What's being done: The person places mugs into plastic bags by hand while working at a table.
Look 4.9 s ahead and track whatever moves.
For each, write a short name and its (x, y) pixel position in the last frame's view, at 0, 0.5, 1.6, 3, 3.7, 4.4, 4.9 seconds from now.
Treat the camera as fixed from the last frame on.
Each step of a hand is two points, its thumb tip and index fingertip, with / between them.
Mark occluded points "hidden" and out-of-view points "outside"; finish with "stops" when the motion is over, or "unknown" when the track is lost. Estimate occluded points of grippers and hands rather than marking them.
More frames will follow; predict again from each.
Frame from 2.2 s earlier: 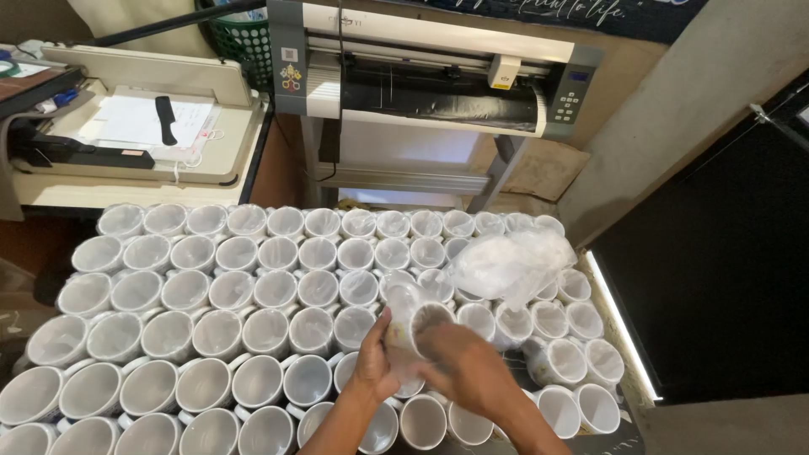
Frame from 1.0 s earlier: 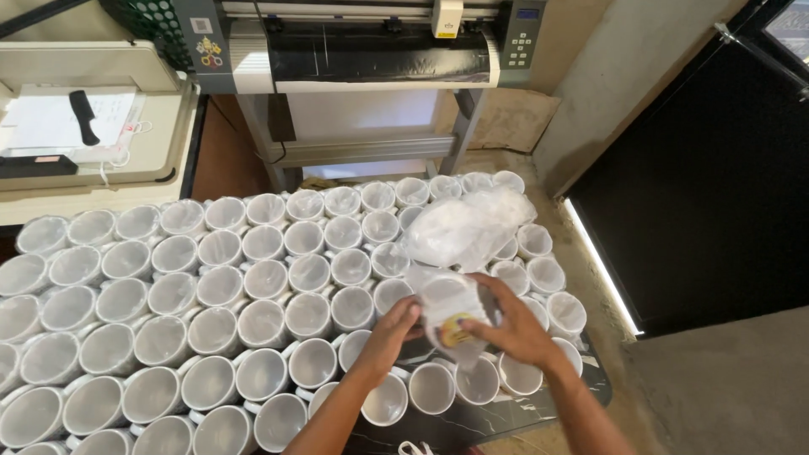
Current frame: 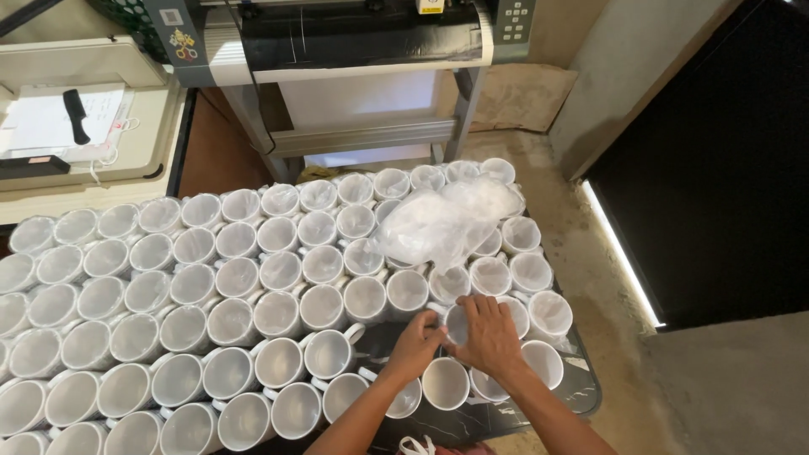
clear plastic bag: hidden hidden hidden (506, 208) (318, 305) (294, 314) (301, 308)
left hand: (444, 329)/(435, 315) (445, 326)/(434, 311) (423, 278)/(419, 229) (422, 268)/(407, 228) (308, 316)/(313, 330) (272, 319)/(268, 300) (259, 306)/(240, 286)
right hand: (446, 342)/(462, 300) (458, 341)/(471, 307) (430, 256)/(428, 242) (573, 208)/(570, 201) (367, 373)/(360, 369) (299, 354)/(309, 324) (347, 321)/(352, 301)

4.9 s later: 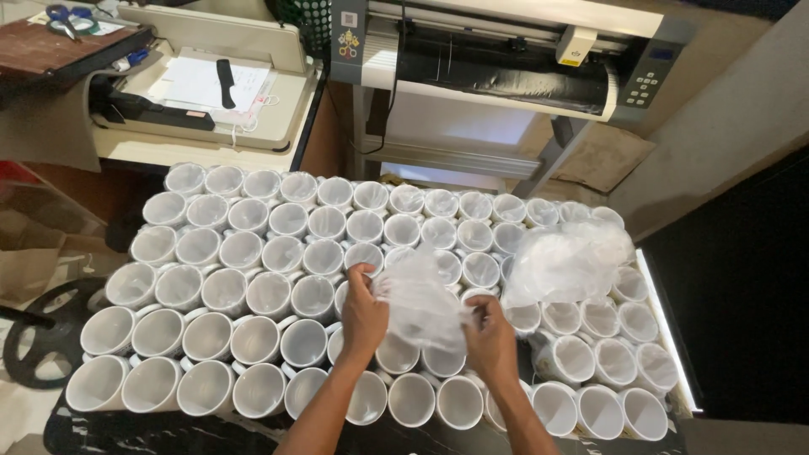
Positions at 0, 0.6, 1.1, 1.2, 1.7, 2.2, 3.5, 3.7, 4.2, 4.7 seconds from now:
white mug with yellow print: (444, 355) (444, 355) (444, 355) (444, 355) (444, 355) (444, 355) (487, 345) (530, 337) (474, 317) (449, 308)
clear plastic bag: (421, 301) (434, 286) (430, 293) (433, 295) (451, 281) (437, 288) (441, 286) (448, 289) (474, 303) (460, 295)
left hand: (382, 290)/(368, 269) (395, 303)/(402, 278) (388, 295)/(388, 284) (383, 296)/(385, 283) (415, 294)/(417, 280) (394, 286)/(418, 260) (397, 297)/(406, 253) (407, 299)/(415, 256) (430, 330)/(448, 271) (503, 379)/(541, 357)
right hand: (462, 322)/(470, 304) (432, 343)/(438, 320) (476, 286)/(474, 276) (494, 282)/(495, 273) (454, 297)/(479, 266) (449, 324)/(445, 274) (511, 331)/(511, 326) (559, 338)/(551, 324) (510, 331)/(504, 299) (482, 337)/(472, 312)

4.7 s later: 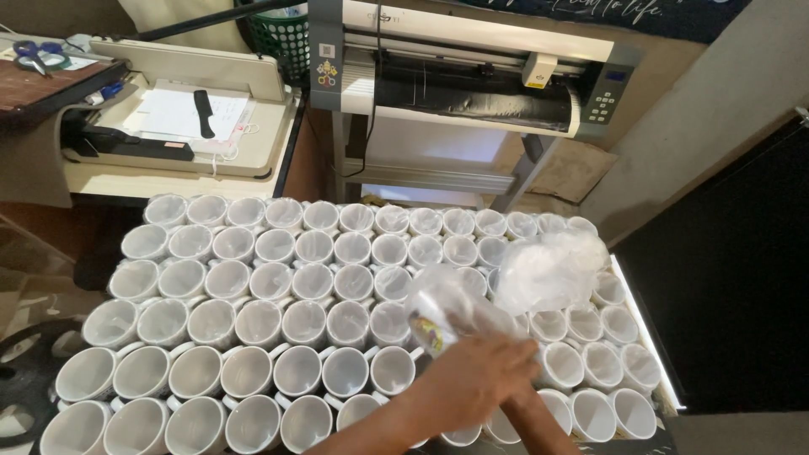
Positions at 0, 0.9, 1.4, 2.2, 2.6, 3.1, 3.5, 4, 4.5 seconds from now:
white mug with yellow print: (442, 324) (461, 300) (472, 316) (445, 354) (438, 340) (421, 349) (418, 343) stops
clear plastic bag: (453, 310) (475, 319) (492, 334) (469, 362) (461, 349) (436, 346) (433, 337) (417, 341) (426, 336)
left hand: (501, 389)/(536, 364) (498, 397)/(505, 377) (425, 319)/(421, 300) (423, 276)/(448, 302) (422, 302)/(445, 315) (393, 322)/(425, 326) (385, 327)/(421, 323) (390, 323)/(425, 320) (386, 320)/(421, 316)
right hand: (476, 350)/(464, 325) (481, 325)/(489, 298) (486, 370)/(492, 344) (486, 401)/(490, 374) (478, 369)/(477, 339) (439, 324)/(455, 257) (499, 284)/(501, 266) (439, 339)/(430, 330) (457, 359)/(466, 289)

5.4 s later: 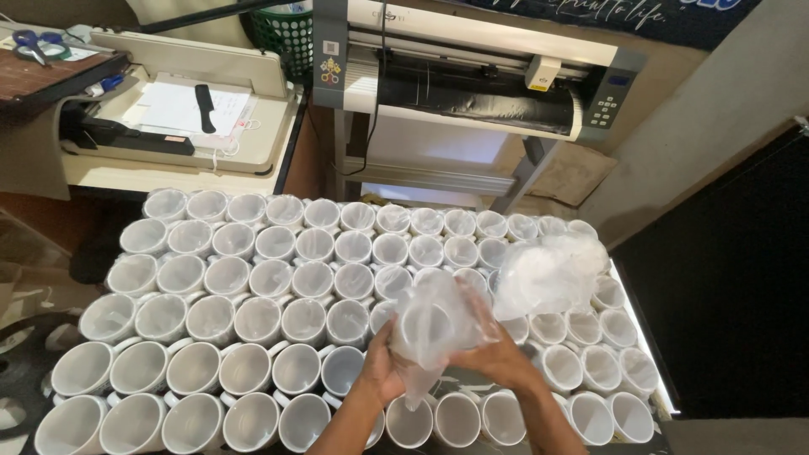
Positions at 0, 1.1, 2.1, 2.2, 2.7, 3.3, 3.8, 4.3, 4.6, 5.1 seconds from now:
white mug with yellow print: (423, 334) (433, 337) (435, 335) (436, 338) (438, 346) (419, 334) (422, 338) (420, 334) (421, 340) (452, 340)
clear plastic bag: (436, 329) (442, 336) (446, 332) (441, 340) (434, 354) (415, 340) (418, 345) (416, 342) (418, 344) (453, 349)
left hand: (392, 314)/(428, 314) (403, 318)/(439, 322) (405, 312)/(444, 313) (409, 316)/(448, 320) (412, 320)/(451, 329) (387, 310)/(422, 311) (393, 312)/(425, 314) (392, 312)/(421, 316) (398, 313)/(424, 317) (450, 339)/(442, 313)
right hand: (445, 356)/(460, 279) (420, 374)/(433, 295) (438, 363)/(449, 286) (435, 340)/(425, 310) (440, 314)/(428, 317) (433, 343)/(436, 311) (440, 345)/(429, 325) (429, 355)/(434, 330) (427, 364)/(437, 345) (473, 331)/(476, 311)

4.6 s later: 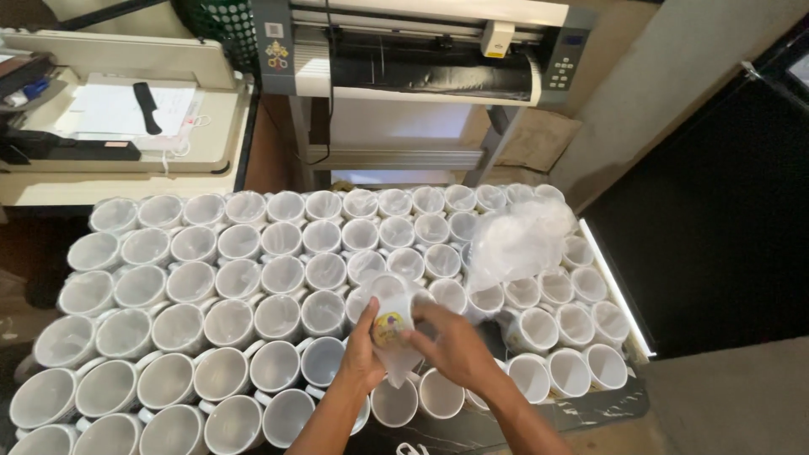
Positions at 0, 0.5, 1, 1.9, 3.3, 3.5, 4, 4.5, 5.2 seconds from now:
bundle of plastic bags: (520, 241) (520, 241) (520, 241) (520, 241) (520, 241) (520, 241) (520, 243) (502, 261) (509, 265)
white mug with yellow print: (397, 325) (429, 321) (465, 329) (505, 321) (504, 331) (513, 327) stops
clear plastic bag: (394, 329) (429, 330) (466, 336) (502, 322) (503, 331) (511, 328) stops
left hand: (373, 300)/(400, 301) (426, 321)/(417, 295) (455, 300)/(452, 294) (478, 331)/(467, 317) (490, 322)/(478, 317) (501, 310)/(488, 294) (519, 283)/(501, 236) (498, 291)/(497, 250) (489, 282)/(493, 257)
right hand: (404, 348)/(414, 328) (448, 309)/(451, 289) (472, 324)/(473, 293) (502, 331)/(500, 297) (547, 304)/(549, 287) (572, 245)/(563, 236) (503, 274)/(496, 251) (495, 285)/(492, 266) (552, 244)/(550, 247)

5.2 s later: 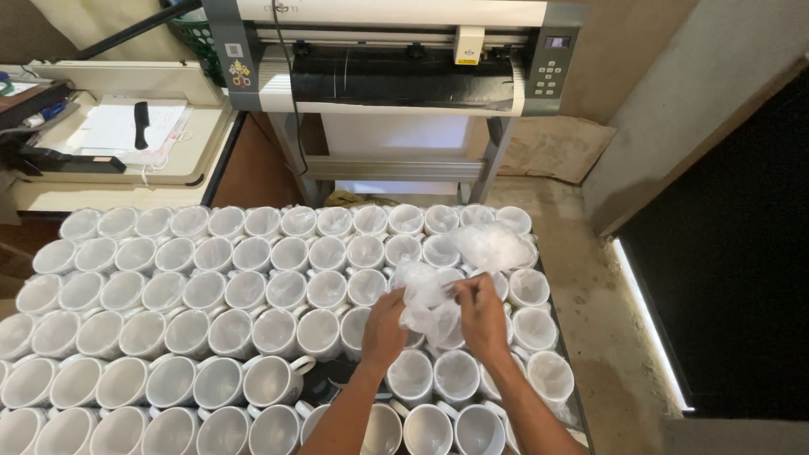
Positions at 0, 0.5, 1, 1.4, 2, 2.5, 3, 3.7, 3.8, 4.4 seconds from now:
bundle of plastic bags: (427, 303) (430, 305) (444, 303) stops
clear plastic bag: hidden (497, 277) (428, 291) (339, 312) (253, 324) (279, 339) (269, 333) (241, 311) (242, 313) (254, 293)
left hand: (404, 320)/(409, 294) (419, 338)/(409, 289) (402, 312)/(401, 289) (281, 302)/(299, 313) (234, 368)/(192, 321) (234, 328)/(252, 333) (208, 360)/(219, 359) (189, 337)/(203, 291) (191, 337)/(202, 293) (208, 338)/(187, 289)
right hand: (460, 286)/(461, 289) (571, 268)/(564, 269) (474, 270)/(468, 279) (359, 288)/(377, 262) (302, 305)/(301, 308) (256, 352)/(271, 344) (313, 300)/(319, 300) (267, 344)/(268, 277) (266, 345)/(273, 280) (253, 326)/(256, 306)

